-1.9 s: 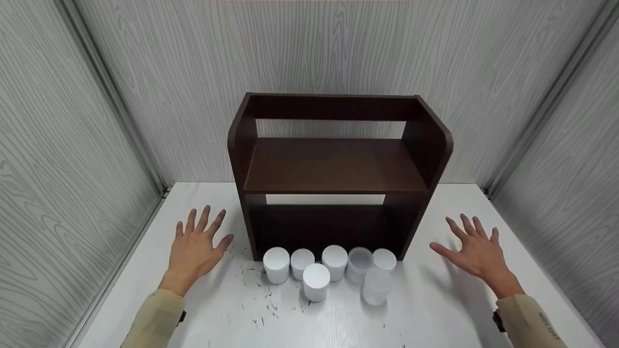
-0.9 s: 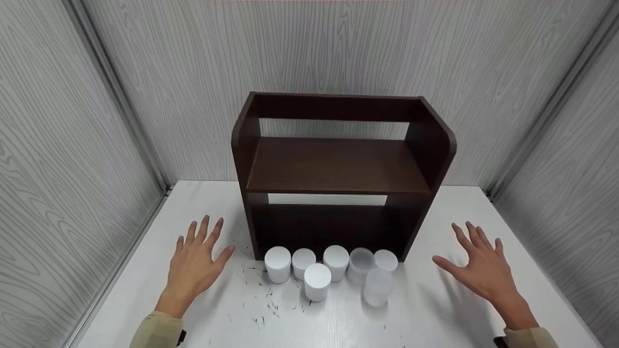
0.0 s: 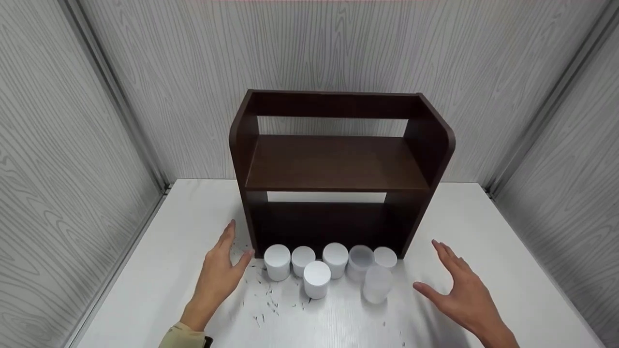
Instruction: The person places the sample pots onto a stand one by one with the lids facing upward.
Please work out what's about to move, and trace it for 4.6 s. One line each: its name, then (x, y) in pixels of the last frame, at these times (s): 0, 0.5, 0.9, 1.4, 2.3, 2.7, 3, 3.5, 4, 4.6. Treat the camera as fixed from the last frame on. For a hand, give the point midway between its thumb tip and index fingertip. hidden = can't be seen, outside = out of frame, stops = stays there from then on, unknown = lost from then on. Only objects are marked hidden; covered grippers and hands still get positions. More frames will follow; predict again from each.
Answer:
left hand: (238, 231) (245, 223) (243, 209) (248, 205) stops
right hand: (419, 257) (401, 265) (392, 269) (392, 270) (381, 272) (378, 272) (377, 273) stops

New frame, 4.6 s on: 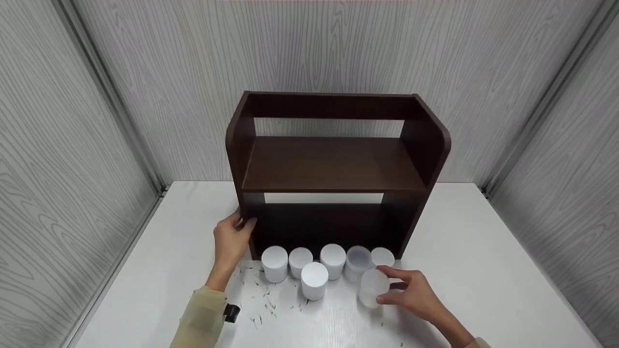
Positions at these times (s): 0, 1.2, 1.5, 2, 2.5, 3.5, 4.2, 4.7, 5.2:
translucent plastic sample pot: (373, 289) (372, 289) (373, 287) (374, 281) (375, 277) (375, 254) (368, 231) (358, 210) (341, 191)
right hand: (373, 277) (371, 278) (371, 276) (373, 270) (374, 265) (374, 241) (368, 220) (356, 198) (340, 177)

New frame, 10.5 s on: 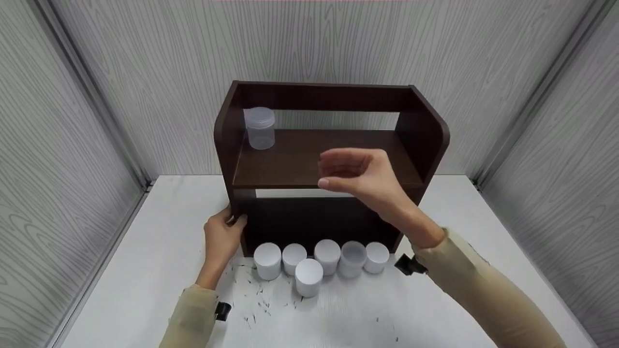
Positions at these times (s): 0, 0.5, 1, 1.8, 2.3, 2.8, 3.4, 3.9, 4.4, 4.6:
right hand: (317, 167) (353, 228) (381, 253) (393, 269) (393, 268) (393, 260) (387, 250) (383, 248) (377, 247) (376, 248)

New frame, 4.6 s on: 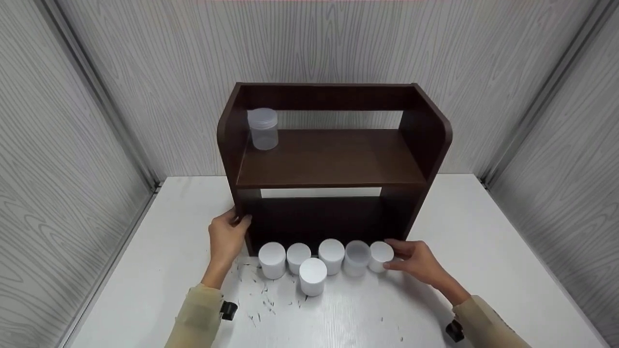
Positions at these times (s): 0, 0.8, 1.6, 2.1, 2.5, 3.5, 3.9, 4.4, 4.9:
white plastic sample pot: (380, 257) (385, 261) (384, 263) (387, 266) (390, 267) (392, 269) (389, 264) (382, 257) (378, 246)
right hand: (380, 248) (383, 251) (383, 254) (386, 256) (388, 257) (391, 258) (387, 253) (381, 247) (376, 237)

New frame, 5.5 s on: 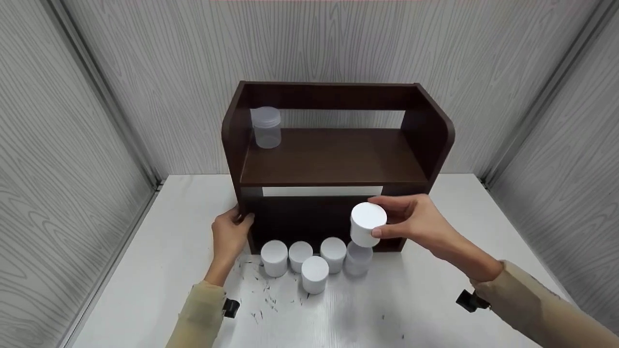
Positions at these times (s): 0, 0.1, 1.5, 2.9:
white plastic sample pot: (368, 224) (364, 220) (315, 175) (274, 145)
right hand: (365, 214) (362, 208) (312, 162) (270, 131)

